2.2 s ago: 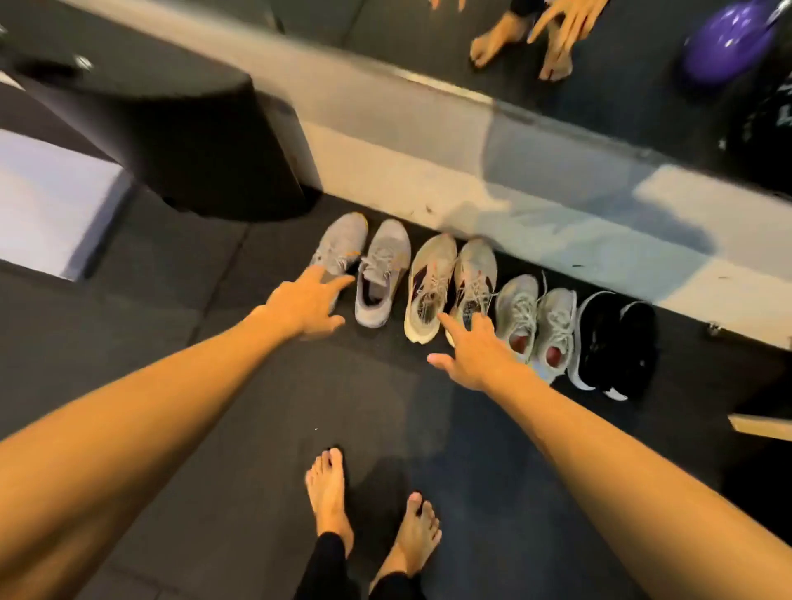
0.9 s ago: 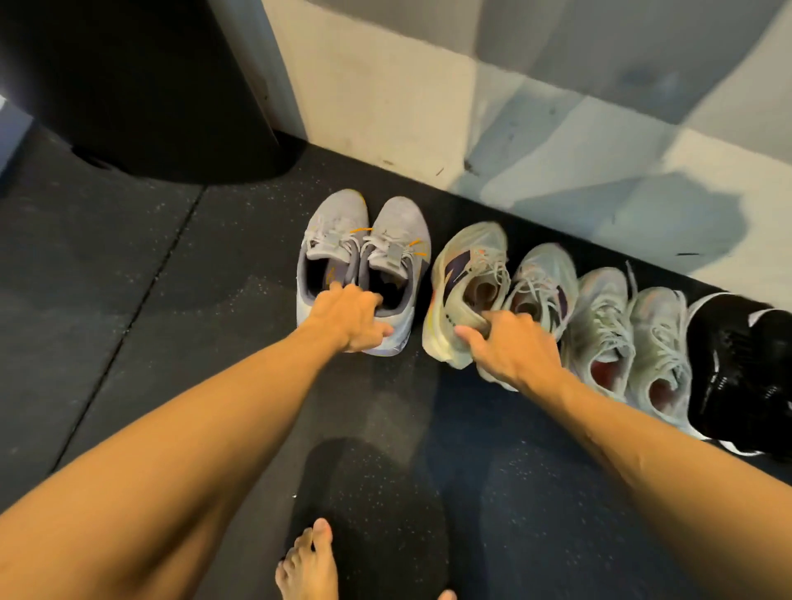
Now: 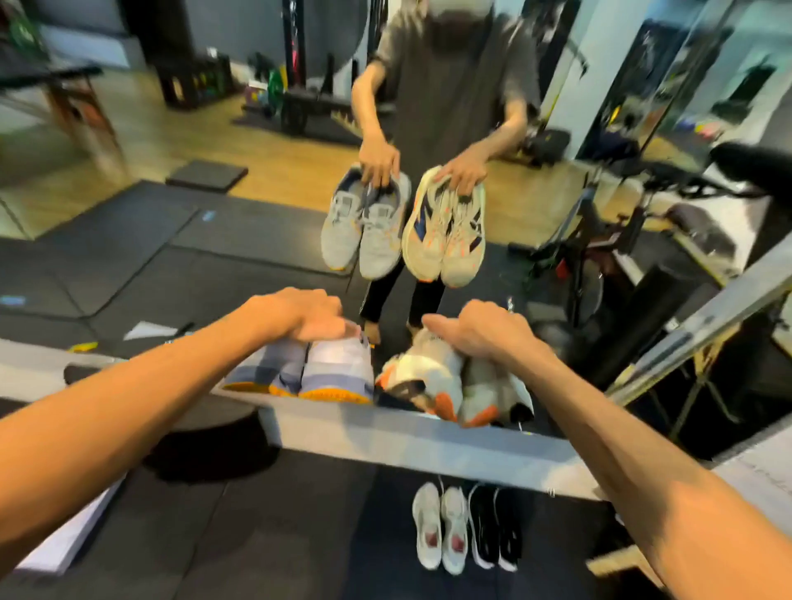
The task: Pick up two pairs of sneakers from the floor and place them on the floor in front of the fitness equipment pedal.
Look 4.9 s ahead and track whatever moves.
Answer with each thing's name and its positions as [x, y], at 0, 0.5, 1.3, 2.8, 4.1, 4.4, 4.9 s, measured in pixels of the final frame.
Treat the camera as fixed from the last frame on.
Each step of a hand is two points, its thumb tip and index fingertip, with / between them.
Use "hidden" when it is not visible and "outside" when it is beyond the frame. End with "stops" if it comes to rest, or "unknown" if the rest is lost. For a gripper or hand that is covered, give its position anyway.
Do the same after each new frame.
pair of lavender-gray sneakers: [303, 366] [359, 341] hidden hidden hidden hidden hidden
pair of cream sneakers with navy and orange accents: [453, 380] [563, 418] hidden hidden hidden hidden hidden
left hand: [361, 324]/[326, 331] [448, 325]/[403, 321] unknown
right hand: [427, 311]/[464, 315] [548, 316]/[608, 376] unknown

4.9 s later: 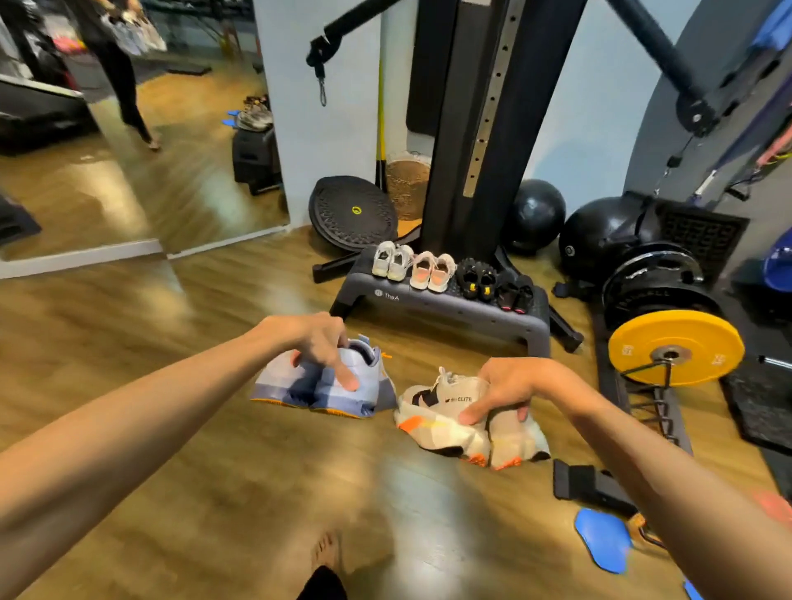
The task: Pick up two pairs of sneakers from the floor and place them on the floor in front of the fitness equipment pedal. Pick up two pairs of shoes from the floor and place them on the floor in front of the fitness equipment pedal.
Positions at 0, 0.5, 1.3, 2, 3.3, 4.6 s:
pair of lavender-gray sneakers: [322, 376] [353, 275] [365, 336] [372, 332] hidden hidden
pair of cream sneakers with navy and orange accents: [471, 418] [440, 309] [408, 349] [408, 338] hidden hidden
left hand: [357, 393]/[332, 374] [367, 290]/[355, 277] [366, 363]/[361, 352] [380, 334]/[379, 332] [556, 100]/[586, 86] unknown
right hand: [459, 425]/[479, 414] [430, 311]/[443, 309] [396, 362]/[406, 361] [401, 336]/[407, 337] [598, 113]/[619, 110] unknown

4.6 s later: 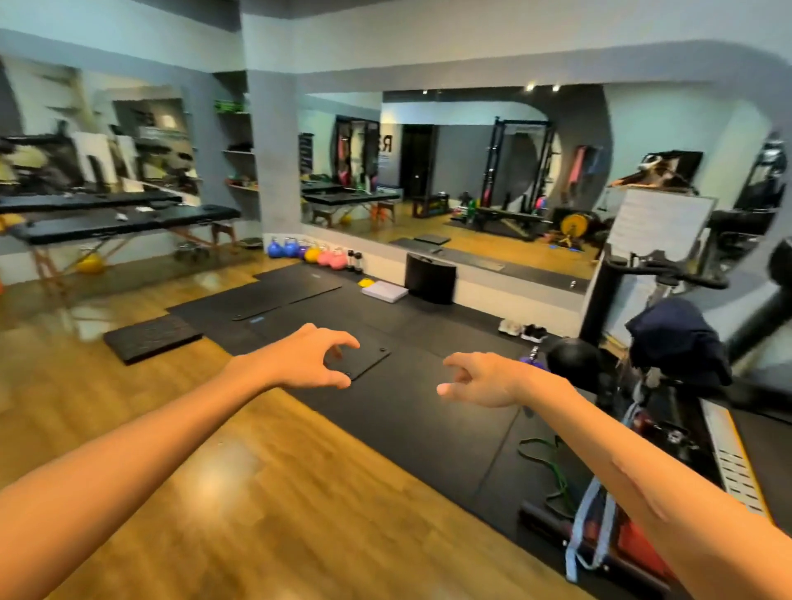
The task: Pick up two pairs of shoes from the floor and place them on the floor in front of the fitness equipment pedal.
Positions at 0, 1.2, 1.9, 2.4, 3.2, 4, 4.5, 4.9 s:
left hand: [352, 384]/[362, 347] [462, 252]/[466, 243] [479, 228]/[483, 223] [499, 231]/[500, 229] [522, 249]/[523, 248] [514, 324]/[517, 323] [515, 328]/[512, 330] [522, 307]/[517, 308]
right hand: [435, 386]/[442, 361] [481, 257]/[488, 255] [496, 236]/[502, 234] [527, 242]/[527, 241] [542, 260]/[542, 260] [529, 328]/[531, 327] [526, 332]/[528, 334] [531, 311]/[532, 316]

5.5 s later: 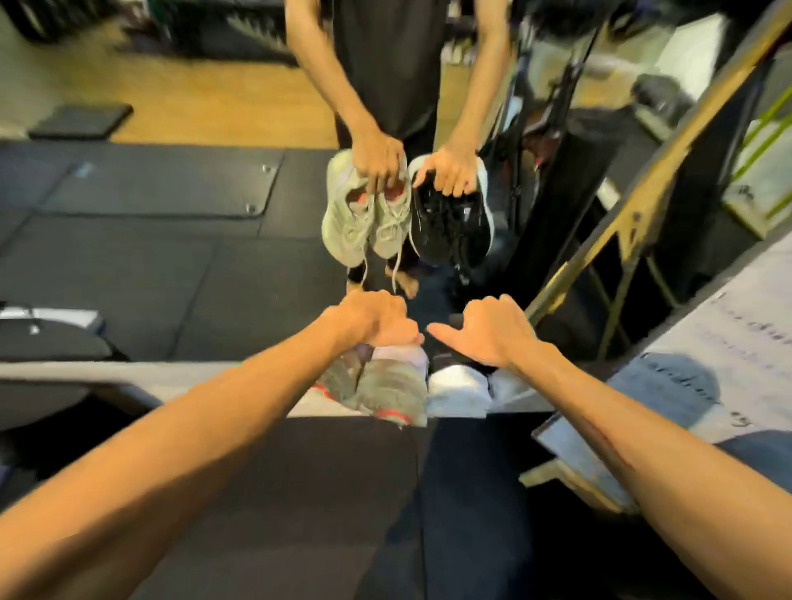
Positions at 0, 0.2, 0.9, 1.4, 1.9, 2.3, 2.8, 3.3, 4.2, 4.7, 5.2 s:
pair of off-white sneakers with pink insoles: [374, 375] [391, 305] hidden hidden hidden hidden hidden hidden hidden hidden hidden
pair of black sneakers with white soles: [476, 370] [541, 328] hidden hidden hidden hidden hidden hidden hidden hidden hidden
left hand: [424, 327]/[391, 329] [480, 224]/[414, 239] unknown
right hand: [429, 317]/[479, 333] [477, 228]/[545, 248] unknown

